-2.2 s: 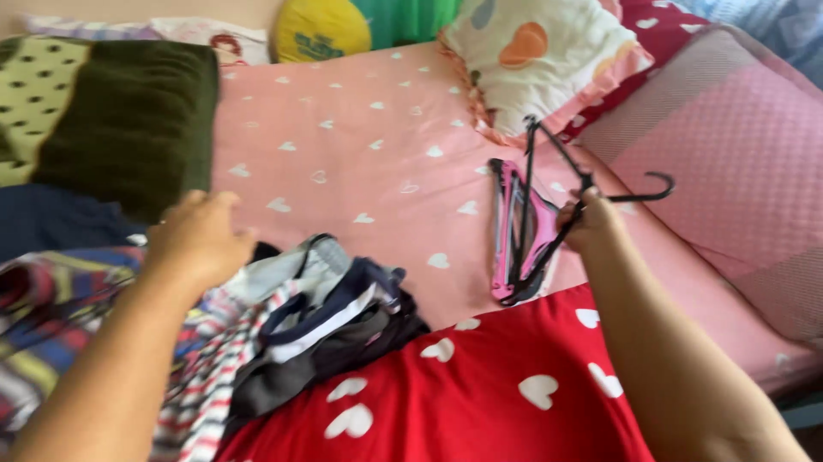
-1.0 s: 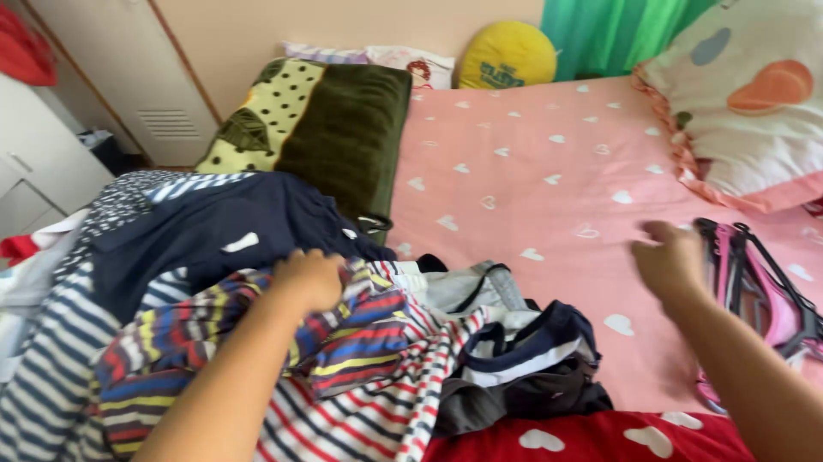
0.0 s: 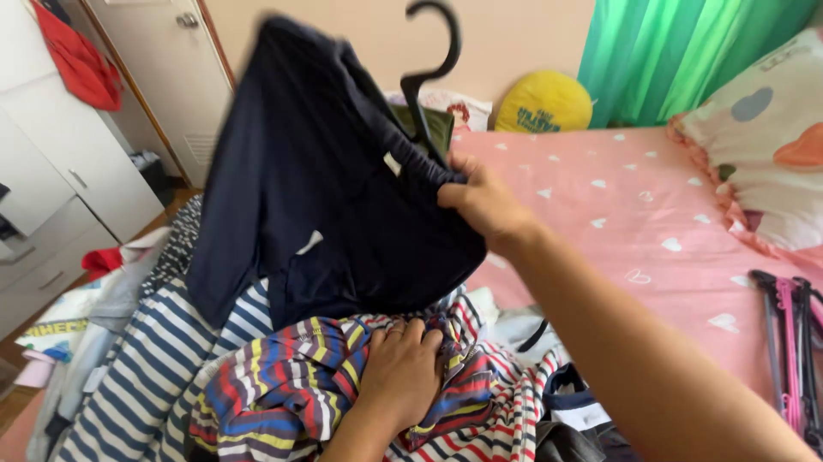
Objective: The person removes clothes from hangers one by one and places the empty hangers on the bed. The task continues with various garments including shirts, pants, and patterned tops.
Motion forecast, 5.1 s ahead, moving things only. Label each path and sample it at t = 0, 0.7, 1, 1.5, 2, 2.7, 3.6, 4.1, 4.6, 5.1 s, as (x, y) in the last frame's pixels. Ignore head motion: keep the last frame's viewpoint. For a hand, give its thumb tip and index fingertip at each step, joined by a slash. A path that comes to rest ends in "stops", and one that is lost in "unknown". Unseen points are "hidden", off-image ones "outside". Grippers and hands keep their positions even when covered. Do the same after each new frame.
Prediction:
navy blue shorts: (328, 193) (333, 239) (345, 295) (302, 315) (387, 380) hidden (365, 369) stops
black plastic hanger with loops: (405, 128) (495, 295) (461, 350) outside outside outside stops
blue and white striped shirt: (141, 366) (141, 366) (141, 366) (141, 366) (141, 366) (141, 366) (141, 366) (279, 278) (272, 265) (258, 307)
wide black plastic hanger: hidden hidden hidden hidden hidden hidden (431, 260) (433, 216) (456, 181) (433, 303)
multicolored striped garment: (321, 385) outside outside outside hidden hidden hidden hidden hidden hidden
left hand: (431, 354)/(438, 339) (434, 240)/(318, 151) (359, 254)/(342, 232) (140, 219)/(158, 211) (475, 430)/(465, 418) outside/(806, 370) (446, 306)/(425, 292) (432, 275)/(423, 264) (354, 107)/(329, 52) (251, 199)/(273, 184)
right hand: (441, 205)/(433, 185) (538, 333)/(504, 309) (486, 353)/(481, 308) (484, 344)/(471, 343) outside outside (530, 278)/(526, 274) (451, 260)/(460, 255) (504, 273)/(507, 271) (453, 312)/(424, 279)

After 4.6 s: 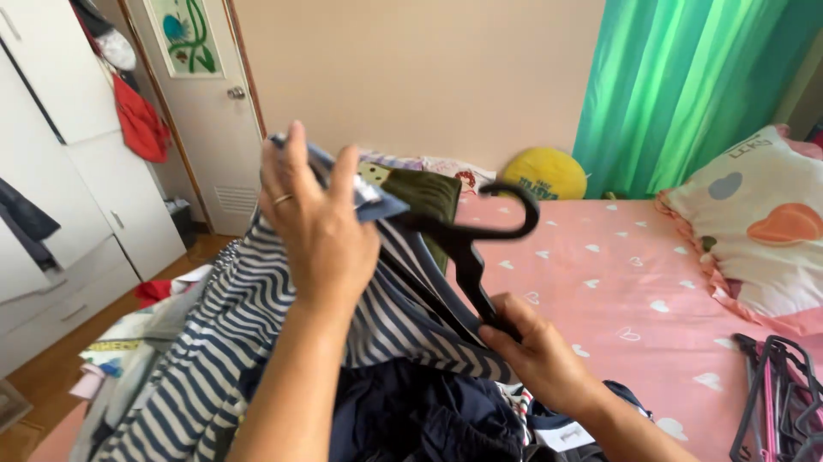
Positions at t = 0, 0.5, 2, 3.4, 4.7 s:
blue and white striped shirt: (296, 308) (268, 364) (300, 402) (242, 410) (242, 410)
wide black plastic hanger: (444, 250) (415, 339) (773, 243) (816, 432) (816, 432)
pale garment with checkered waistband: hidden hidden (320, 304) (320, 304) (343, 289)
red wire hanger: hidden hidden (416, 301) (416, 301) (417, 244)
left hand: (369, 194)/(355, 159) (287, 256)/(303, 246) outside (439, 370)/(411, 333) (352, 216)/(273, 166)
right hand: (483, 327)/(486, 326) (432, 351)/(412, 324) (822, 230)/(817, 225) (710, 356)/(702, 342) (467, 300)/(480, 333)

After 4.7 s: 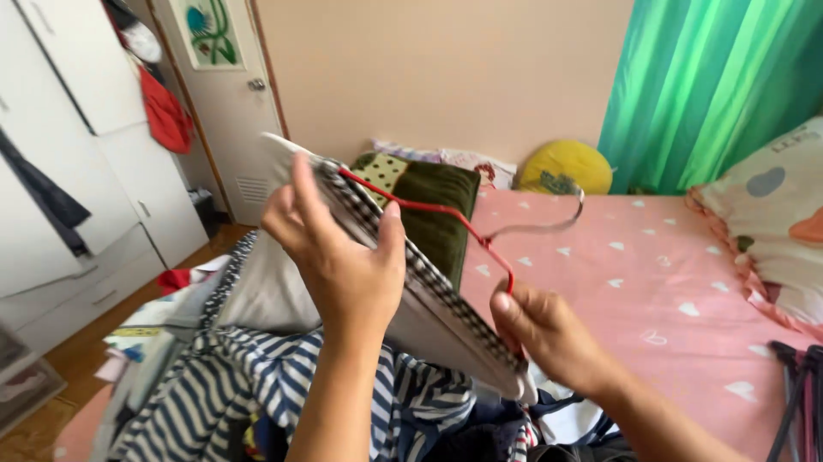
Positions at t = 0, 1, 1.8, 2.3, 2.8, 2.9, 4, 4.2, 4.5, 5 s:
pale garment with checkered waistband: (373, 289) (360, 315) (347, 358) (347, 384) (341, 385) (338, 387) hidden hidden (285, 398) (285, 398)
red wire hanger: (444, 244) (373, 314) (577, 233) (658, 260) (500, 310) (499, 311) outside outside outside hidden
left hand: (384, 216)/(307, 167) (300, 270)/(307, 243) (342, 391)/(364, 385) (463, 411)/(465, 391) (504, 431)/(486, 417) (500, 423)/(488, 402) outside/(763, 456) (765, 420)/(737, 399) (478, 308)/(473, 293) (427, 342)/(417, 339)
right hand: (495, 302)/(508, 336) (418, 347)/(404, 345) (685, 247)/(607, 262) (750, 270)/(695, 258) (573, 289)/(564, 299) (569, 290)/(556, 294) outside outside (781, 427)/(782, 415) (443, 322)/(447, 330)

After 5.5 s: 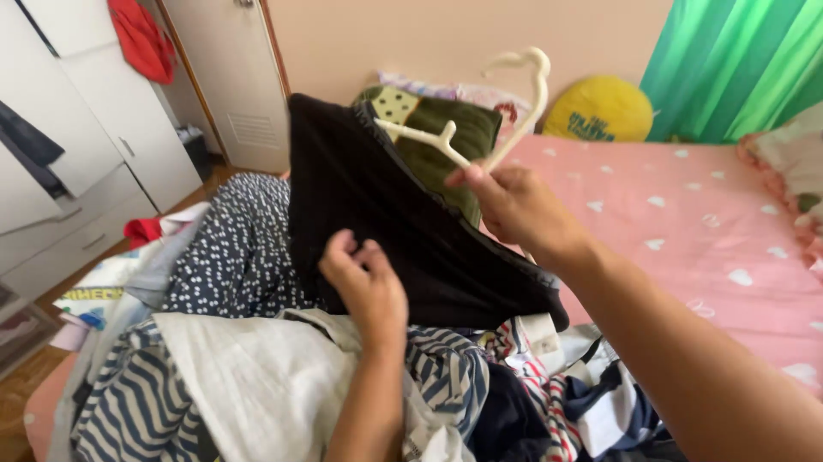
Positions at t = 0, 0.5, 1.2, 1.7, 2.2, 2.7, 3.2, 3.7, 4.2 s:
black boxer briefs: (392, 231) (323, 264) (402, 371) (297, 405) stops
white plastic hanger: (457, 167) (444, 298) outside outside outside outside stops
navy garment with white dots: (238, 250) (238, 250) (238, 250) (238, 250) (238, 250) (238, 250) (290, 229) (306, 232) (355, 267)
black plastic hanger with inner bar: hidden hidden hidden hidden hidden hidden hidden (414, 190) (469, 261)
left hand: (373, 248)/(348, 233) (318, 237)/(311, 187) (356, 439)/(360, 424) (802, 419)/(706, 344) outside/(804, 449) (379, 280)/(328, 247) (392, 248)/(373, 207) (361, 250)/(359, 210) (409, 365)/(436, 340)
right hand: (467, 175)/(458, 200) (465, 314)/(445, 296) outside outside outside (777, 323)/(797, 330) (496, 329)/(485, 307) (482, 333)/(468, 343) (470, 262)/(478, 264)

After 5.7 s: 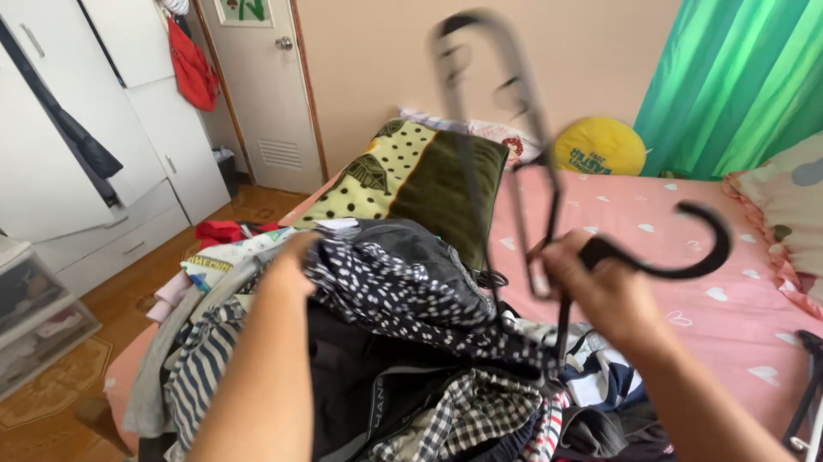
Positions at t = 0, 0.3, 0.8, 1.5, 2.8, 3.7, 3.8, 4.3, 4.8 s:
navy garment with white dots: (405, 302) (393, 307) (420, 355) stops
black plastic hanger with inner bar: (534, 205) (692, 160) outside outside outside outside outside outside hidden
dark gray shorts: (411, 250) (411, 250) (411, 250) (411, 250) (380, 236) (427, 296) (426, 306) (358, 308) (371, 312)
slim black hanger with notches: hidden hidden (521, 278) (521, 278) (425, 220) (569, 162) (578, 173) (591, 190) outside
left hand: (338, 246)/(331, 245) (429, 321)/(448, 300) (636, 342)/(641, 319) (485, 320)/(460, 286) (318, 141)/(330, 143) (417, 300)/(434, 282) (412, 313)/(420, 295) (383, 342)/(382, 344) (502, 295)/(501, 276)
right hand: (531, 250)/(528, 268) (690, 158)/(671, 169) outside outside (438, 242)/(440, 246) (563, 185)/(540, 198) (570, 192)/(547, 201) (578, 211)/(575, 228) outside

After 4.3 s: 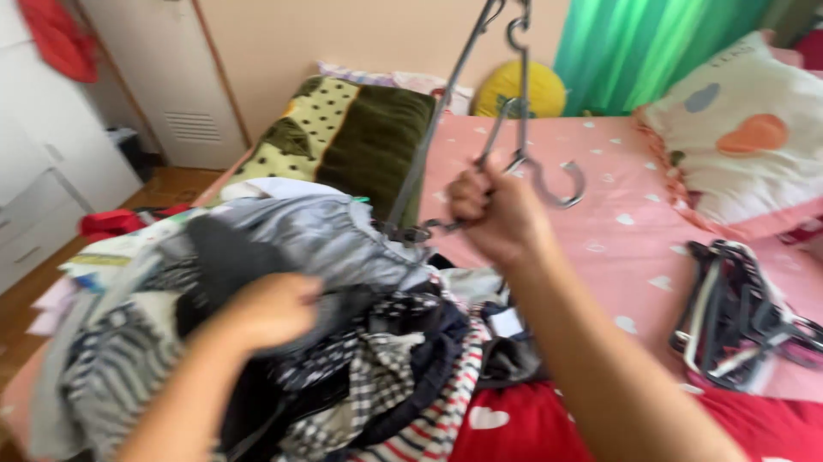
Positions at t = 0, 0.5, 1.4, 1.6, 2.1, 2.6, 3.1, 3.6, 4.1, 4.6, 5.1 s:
dark gray shorts: (264, 289) (273, 292) (296, 298) (296, 298) (296, 298) (296, 298) (296, 298) (296, 298) (296, 298) hidden hidden
slim black hanger with notches: (489, 135) (733, 309) (737, 316) (737, 316) (737, 316) (737, 316) (737, 316) (737, 316) (737, 316) (737, 316) hidden
light gray sweatpants: (309, 237) (309, 237) (300, 235) (299, 220) (264, 182) (329, 216) (317, 241) (289, 250) (253, 271) (240, 319) (389, 293)
black plastic hanger with rounded ends: hidden hidden (396, 220) (394, 199) (365, 128) (440, 222) (443, 248) (415, 213) (408, 199) (603, 102) (714, 299)
green clothespin: (360, 200) (360, 200) (360, 200) (363, 140) outside (403, 119) (435, 134) (383, 190) (397, 183) (647, 97) (750, 289)
white sock: (276, 189) (276, 189) (276, 189) (334, 148) outside (325, 114) (299, 180) (215, 206) (112, 251) (247, 347) (358, 314)
left hand: (307, 317)/(308, 319) (425, 251)/(425, 233) (400, 248)/(395, 236) (416, 259)/(409, 237) (217, 6)/outside (352, 114)/(334, 121) (323, 187)/(323, 193) (236, 204)/(254, 194) (88, 261)/(115, 258) (428, 323)/(417, 297) (447, 230)/(433, 243)
right hand: (484, 159)/(481, 176) (741, 306)/(742, 308) (462, 245)/(455, 242) (395, 204)/(388, 213) (386, 120)/(376, 144) (507, 156)/(502, 171) (463, 98)/(435, 109) (395, 196)/(392, 176) (431, 184)/(429, 212) (644, 130)/(628, 139) (740, 292)/(745, 291)

